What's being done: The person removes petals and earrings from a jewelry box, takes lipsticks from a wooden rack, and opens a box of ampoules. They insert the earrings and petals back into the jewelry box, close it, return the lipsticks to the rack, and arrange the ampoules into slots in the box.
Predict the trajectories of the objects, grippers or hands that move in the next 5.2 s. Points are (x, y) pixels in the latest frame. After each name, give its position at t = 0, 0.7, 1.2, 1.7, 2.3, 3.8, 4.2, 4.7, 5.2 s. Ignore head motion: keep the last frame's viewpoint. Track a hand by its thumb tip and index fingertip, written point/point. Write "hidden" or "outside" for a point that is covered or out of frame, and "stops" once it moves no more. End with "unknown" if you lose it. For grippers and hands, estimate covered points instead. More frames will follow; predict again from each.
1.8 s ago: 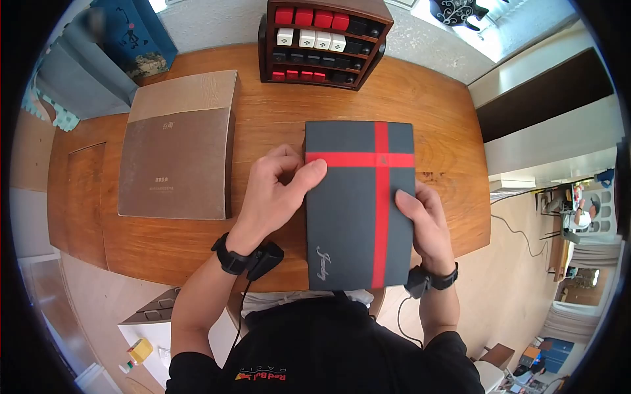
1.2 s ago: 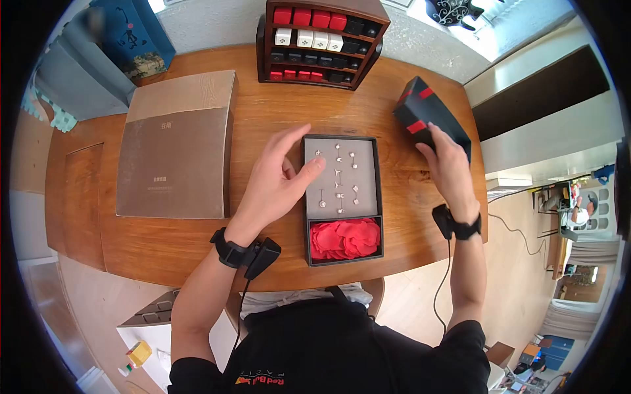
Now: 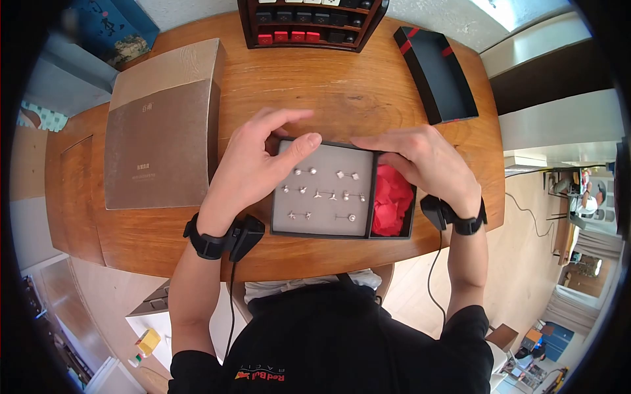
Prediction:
black jewelry box with gray insert: (342, 190) (335, 152) (344, 156) (351, 167) (353, 168) (333, 170) (325, 173) (298, 183) (280, 174)
bunch of red petals: (391, 199) (378, 179) (425, 117) (422, 136) (417, 146) (399, 120) stops
pair of clover stud earrings: (347, 175) (329, 167) (329, 167) (329, 167) (329, 167) (329, 167) (329, 167) (329, 167) (332, 173)
pair of pearl stud earrings: (354, 197) (340, 188) stops
pair of small ornate stud earrings: (294, 189) (282, 192) stops
left hand: (319, 137)/(308, 121) (304, 137)/(299, 138) (308, 140)/(302, 138) (303, 144)/(303, 138) (297, 140)/(299, 135) (299, 140)/(299, 138) (300, 141)/(299, 139) (299, 143)/(301, 138) (307, 141)/(309, 141)
right hand: (391, 161)/(363, 138) (384, 193)/(376, 166) (417, 113)/(424, 112) (419, 115)/(432, 120) (410, 141)/(406, 115) (412, 112)/(405, 106) (410, 119)/(400, 108) (356, 176)/(346, 158) (343, 178)/(339, 166)

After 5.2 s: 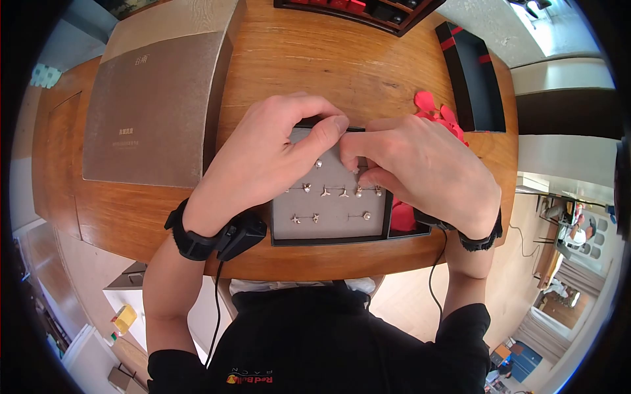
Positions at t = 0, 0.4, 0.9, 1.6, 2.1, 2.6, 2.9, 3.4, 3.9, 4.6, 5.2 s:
black jewelry box with gray insert: (349, 184) (352, 185) (353, 184) (357, 204) (350, 188) (348, 190) (348, 190) (347, 189) (349, 188) (347, 188) (342, 189)
pair of clover stud earrings: (357, 167) (354, 171) (380, 131) (384, 116) stops
pair of pearl stud earrings: (368, 191) (368, 191) (368, 191) (368, 191) (368, 191) (365, 203) (372, 203) (375, 206) (388, 122) (381, 124) (374, 125)
pair of round stud earrings: (317, 164) (317, 164) (317, 164) (317, 164) (317, 164) (317, 164) (317, 164) (317, 164) (317, 164) (317, 164) (302, 170)
left hand: (337, 125)/(335, 125) (335, 129)/(333, 124) (337, 134)/(334, 127) (333, 152)/(336, 142) (330, 138)/(332, 128) (329, 136)/(334, 129) (330, 137)/(333, 128) (331, 137)/(335, 127) (330, 138)/(333, 132) (332, 121)/(333, 128) (325, 80)/(335, 115)
right hand: (368, 176)/(368, 161) (368, 165)/(377, 159) (390, 131)/(393, 122) (400, 117)/(400, 111) (392, 178)/(384, 162) (381, 203)/(377, 193) (390, 195)/(390, 191) (391, 201)/(389, 197) (400, 123)/(395, 115) (391, 134)/(376, 125) (329, 182)/(310, 170)

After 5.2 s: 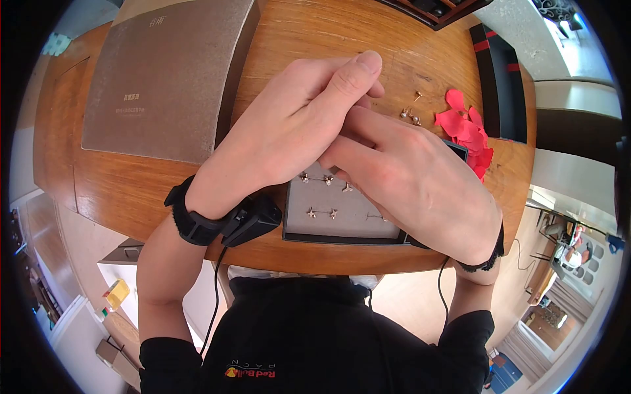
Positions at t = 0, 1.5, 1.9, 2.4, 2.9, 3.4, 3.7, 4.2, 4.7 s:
pair of round stud earrings: (330, 156) (405, 104) stops
pair of whale-tail earrings: (348, 187) (348, 187) (348, 187) (354, 197) (360, 184) (359, 190) (362, 193) (426, 101) (413, 107)
left hand: (370, 59)/(370, 101) (372, 104)/(372, 102) (370, 110)/(371, 104) (371, 112)/(372, 103) stops
right hand: (357, 172)/(338, 157) (432, 142)/(423, 125) (393, 209)/(383, 187) (370, 192)/(365, 187) (373, 185)/(375, 175) (383, 187)/(383, 182) (388, 191)/(381, 183) (439, 105)/(438, 99) (428, 104)/(426, 101)

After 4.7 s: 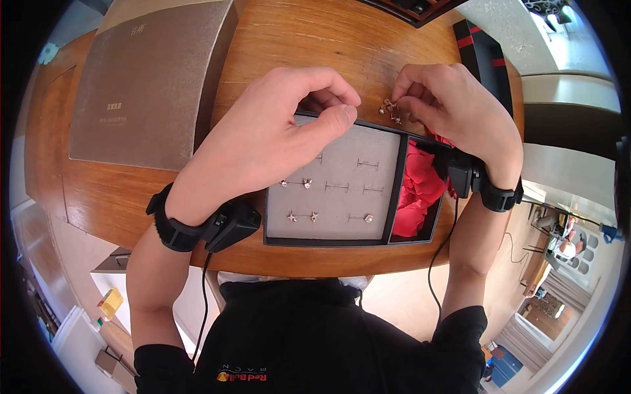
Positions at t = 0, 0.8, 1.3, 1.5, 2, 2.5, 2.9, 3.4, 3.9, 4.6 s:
pair of small ornate stud earrings: (296, 183) (293, 183) (283, 189) (281, 189) (310, 170) (360, 99) (367, 106) stops
left hand: (348, 116)/(347, 106) (329, 33)/(351, 97) (339, 45)/(350, 100) (345, 50)/(351, 100) (334, 34)/(355, 98) (332, 36)/(354, 93) (335, 41)/(352, 93) (341, 46)/(351, 96) (350, 61)/(351, 100) (350, 80)/(350, 104)
right hand: (408, 102)/(407, 99) (314, 194)/(293, 174) (295, 193)/(290, 178) (297, 192)/(290, 177) (320, 170)/(324, 159) (376, 96)/(378, 94) (392, 94)/(388, 85) (332, 224)/(311, 212) (325, 226)/(310, 213) (332, 235)/(325, 220)

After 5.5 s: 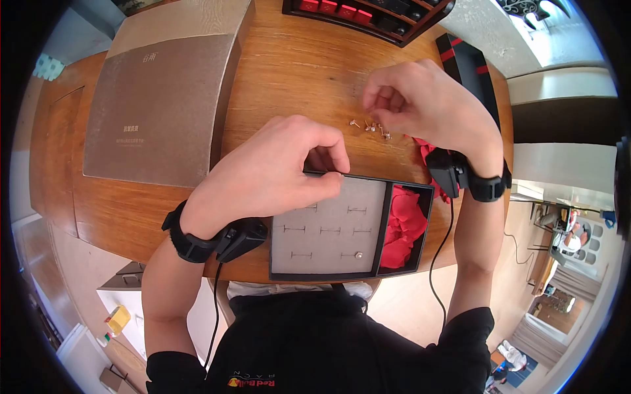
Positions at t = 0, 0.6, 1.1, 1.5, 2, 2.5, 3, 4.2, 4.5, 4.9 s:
black jewelry box with gray insert: (349, 227) (353, 204) (352, 203) (353, 203) (353, 203) (353, 205) (354, 228) stops
round halo stud earring: (358, 254) (358, 254) (366, 232) (402, 121) (390, 124) stops
left hand: (334, 181)/(336, 171) (336, 156)/(339, 148) (337, 156)/(340, 146) (339, 157)/(341, 148) (340, 156)/(342, 147) (342, 155)/(344, 146) (355, 187)/(355, 174) outside outside outside
right hand: (383, 111)/(377, 102) (404, 141)/(389, 132) (387, 226)/(388, 224) (413, 128)/(410, 119) (413, 126)/(413, 117) (422, 132)/(420, 118) outside outside outside outside

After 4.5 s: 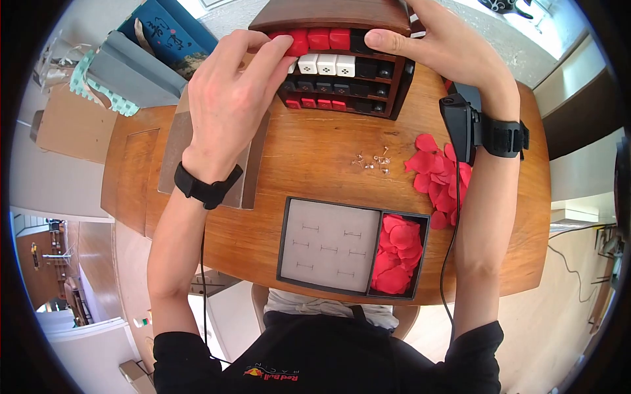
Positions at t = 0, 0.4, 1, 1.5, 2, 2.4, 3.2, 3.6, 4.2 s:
pair of red lipsticks with silver bands: (290, 42) (280, 55) (292, 142) (292, 135) stops
bunch of slim red lipsticks: (309, 102) (309, 102) (309, 102) (309, 102) (314, 105) (321, 108) (325, 147) (328, 165) (328, 165)
black lipstick: (359, 40) (359, 40) (359, 40) (359, 40) (359, 40) hidden hidden hidden (366, 77)
left hand: (287, 60)/(284, 42) (267, 77)/(262, 57) (280, 172)/(291, 157) (286, 164)/(292, 146) (310, 118)/(319, 100) (305, 114)/(312, 115) (317, 174)/(314, 160) (361, 119)/(367, 101) (376, 82)/(390, 68)
right hand: (364, 33)/(389, 2) (364, 36)/(395, 10) (363, 36)/(400, 18) (363, 37)/(403, 21) (362, 32)/(393, 12) (365, 39)/(395, 13) (350, 47)/outside (339, 36)/(391, 8) (351, 37)/(398, 9)

